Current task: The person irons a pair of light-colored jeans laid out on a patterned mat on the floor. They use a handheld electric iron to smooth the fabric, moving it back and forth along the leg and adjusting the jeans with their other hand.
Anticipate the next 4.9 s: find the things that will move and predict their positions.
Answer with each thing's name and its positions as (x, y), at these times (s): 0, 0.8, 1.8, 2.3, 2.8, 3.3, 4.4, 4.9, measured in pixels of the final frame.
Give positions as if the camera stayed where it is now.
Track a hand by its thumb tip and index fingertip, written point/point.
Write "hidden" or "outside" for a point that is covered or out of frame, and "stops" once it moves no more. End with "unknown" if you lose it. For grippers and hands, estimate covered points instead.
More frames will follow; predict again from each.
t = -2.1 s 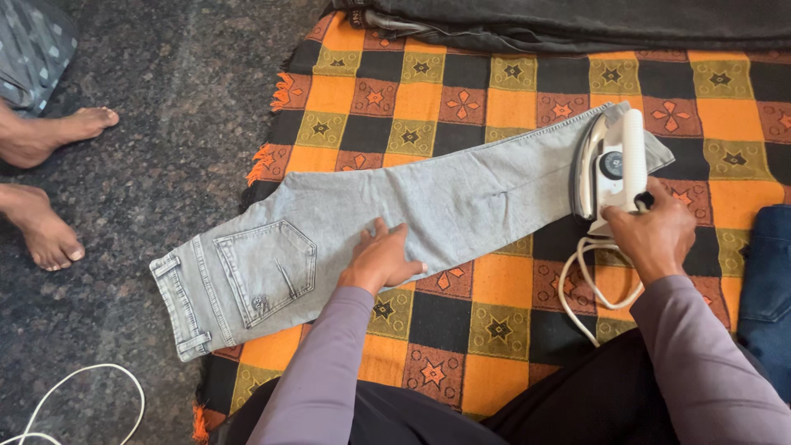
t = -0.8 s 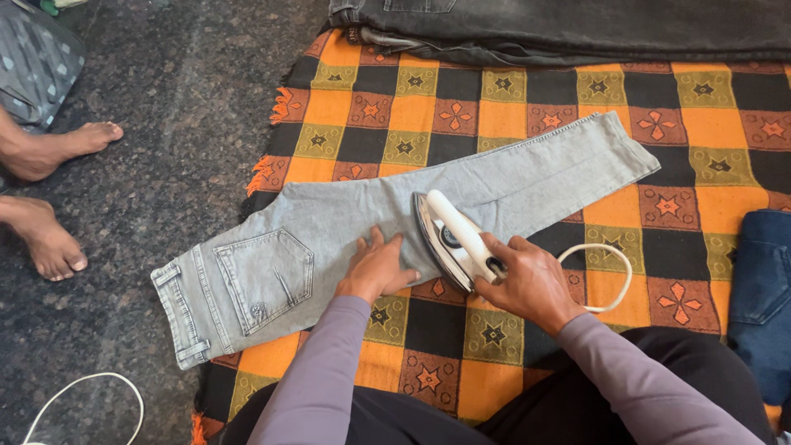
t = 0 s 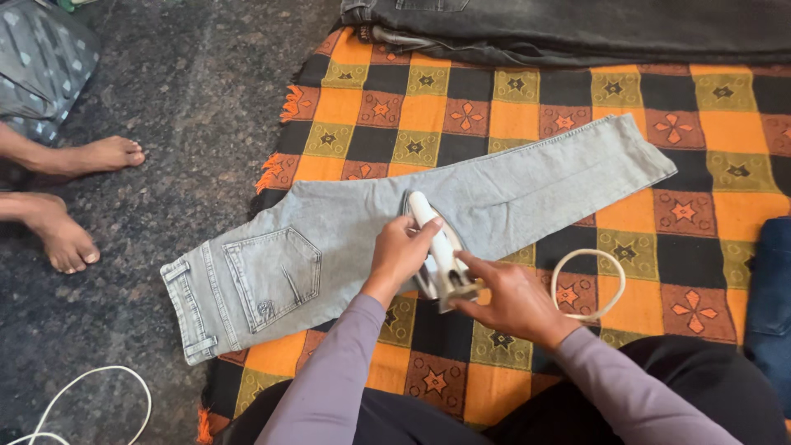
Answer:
white electric iron: (438, 250) (353, 263) (354, 256) (362, 261) (378, 257) (392, 266) (392, 254) (394, 251)
left hand: (438, 223)/(427, 231) (346, 230)/(335, 238) (349, 230)/(339, 226) (364, 237)/(360, 233) (376, 233)/(371, 231) (398, 245)/(392, 238) (396, 229)/(380, 224) (359, 255)/(346, 242)
right hand: (456, 306)/(457, 251) (501, 253)/(522, 220) (492, 249)/(521, 228) (491, 251)/(520, 228) (493, 254)/(524, 227) (492, 253)/(525, 227) (501, 274)/(521, 220) (434, 276)/(451, 224)

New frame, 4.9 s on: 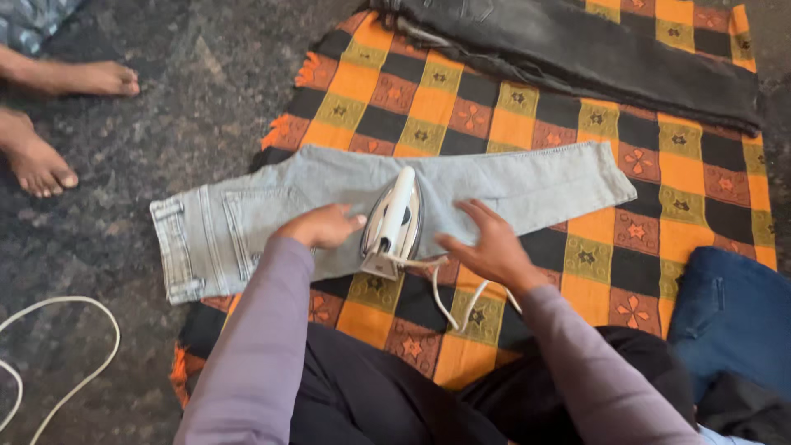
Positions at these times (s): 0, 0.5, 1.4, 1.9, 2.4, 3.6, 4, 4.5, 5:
white electric iron: (393, 222) (389, 216) (455, 215) (465, 226) (473, 234) (455, 242) (451, 251) (470, 228) (454, 243)
left hand: (363, 219)/(347, 207) (351, 236)/(347, 219) (366, 238)/(352, 217) (371, 237)/(353, 217) (370, 236)/(349, 217) (372, 229)/(351, 211) (372, 226)/(351, 209) (370, 220)/(349, 203) (370, 214)/(349, 201)
right hand: (442, 241)/(460, 200) (370, 240)/(400, 190) (456, 243)/(458, 187) (463, 258)/(471, 199) (469, 271)/(479, 210) (428, 249)/(472, 214) (420, 257)/(472, 228) (445, 228)/(493, 200) (426, 240)/(479, 215)

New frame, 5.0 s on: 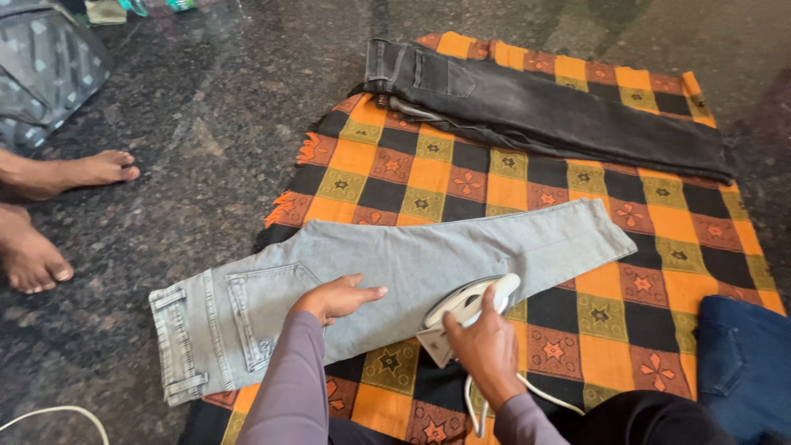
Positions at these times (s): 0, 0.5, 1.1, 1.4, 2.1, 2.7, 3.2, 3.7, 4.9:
white electric iron: (467, 311) (469, 310) (432, 295) (427, 293) (415, 280) (409, 276) (386, 294) (379, 300) (322, 296)
left hand: (385, 291)/(358, 277) (377, 286)/(353, 277) (375, 279)/(351, 270) (359, 282)/(340, 262) (346, 282)/(337, 277) (332, 300)/(323, 295) (292, 357)/(272, 332) (287, 361)/(263, 335) (278, 337)/(254, 322)
right hand: (446, 315)/(495, 285) (481, 345)/(480, 288) (470, 320)/(442, 268) (461, 316)/(436, 266) (447, 288)/(432, 255) (445, 284)/(431, 252) (426, 297)/(400, 269) (423, 299)/(400, 275) (355, 313)/(325, 270)

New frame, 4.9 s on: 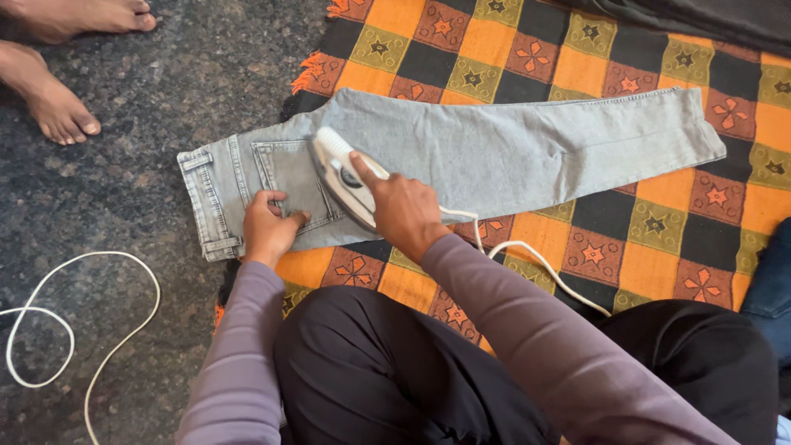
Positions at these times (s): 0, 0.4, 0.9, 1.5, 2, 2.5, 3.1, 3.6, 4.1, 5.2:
white electric iron: (350, 179) (397, 165) (464, 177) (553, 199) (657, 195) (674, 173) (651, 181) (582, 225) (672, 170) (672, 169)
left hand: (306, 217)/(282, 200) (306, 221)/(281, 202) (304, 222)/(279, 204) (341, 232)/(295, 195) (428, 207)/(402, 162) (495, 221)/(484, 170) (459, 214)/(417, 160) (440, 225)/(414, 190) (470, 215)/(454, 176) (621, 195)/(602, 160)
right hand: (385, 201)/(354, 150) (421, 201)/(408, 137) (483, 218)/(485, 150) (557, 242)/(584, 179) (652, 232)/(699, 191) (659, 202)/(713, 166) (655, 220)/(690, 196) (625, 254)/(630, 213) (664, 201)/(699, 192) (659, 203)/(692, 198)

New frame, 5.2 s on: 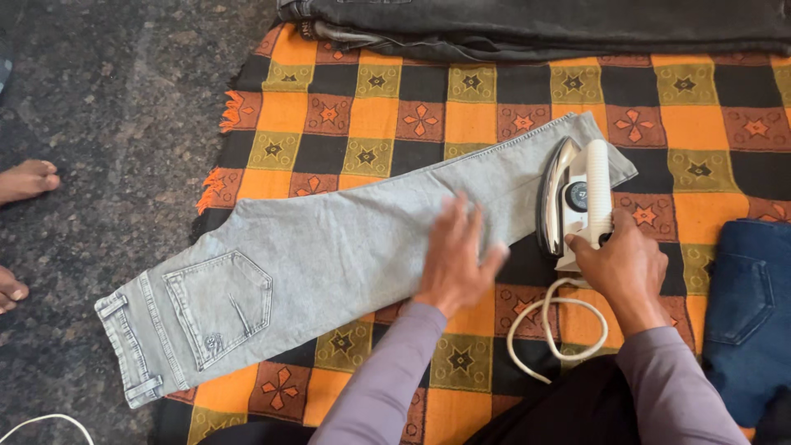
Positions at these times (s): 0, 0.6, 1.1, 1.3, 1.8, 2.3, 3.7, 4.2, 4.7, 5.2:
white electric iron: (575, 200) (574, 199) (575, 203) (563, 211) (559, 205) (561, 206) (306, 276) (290, 284) (289, 282) (295, 280)
left hand: (509, 250)/(488, 214) (486, 253)/(476, 214) (366, 241)/(335, 206) (238, 241)/(171, 254) (143, 254)/(74, 281) (226, 304)/(193, 268) (239, 332)/(201, 300) stops
right hand: (569, 240)/(605, 226) (568, 238)/(605, 224) (575, 243)/(611, 218) (573, 250)/(605, 222) (572, 246)/(602, 225) (571, 247)/(603, 229) (343, 296)/(337, 260) (324, 303)/(320, 263) (324, 300)/(320, 263) (325, 304)/(329, 266)

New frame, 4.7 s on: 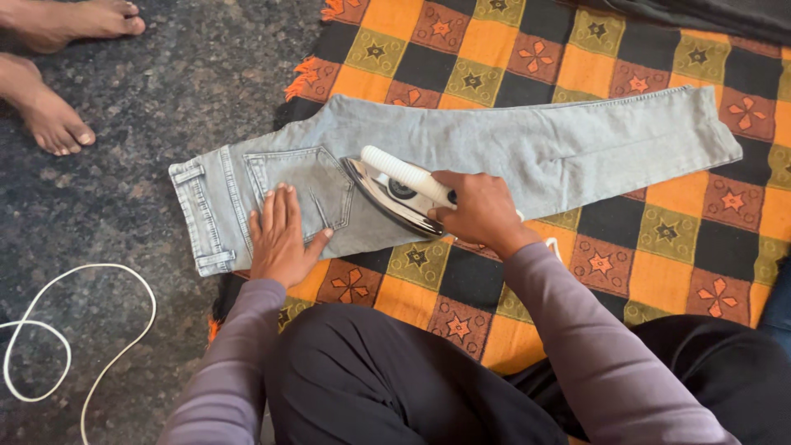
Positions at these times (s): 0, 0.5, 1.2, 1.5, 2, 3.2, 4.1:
white electric iron: (399, 190) (407, 189) (572, 172) (608, 176) (706, 182) outside (739, 163)
light grey-blue jeans: (439, 155) (439, 155) (439, 155) (439, 155) (439, 155) (466, 169) (403, 162)
left hand: (329, 231)/(287, 187) (330, 231)/(290, 190) (333, 231)/(293, 192) (334, 230)/(294, 191) (337, 236)/(296, 193) (644, 154)/(634, 154) (182, 103)/(193, 113)
right hand: (432, 214)/(433, 178) (434, 218)/(442, 182) (588, 206)/(620, 177) (623, 208)/(658, 179) (706, 212)/(746, 194) outside (743, 191)/(737, 190)

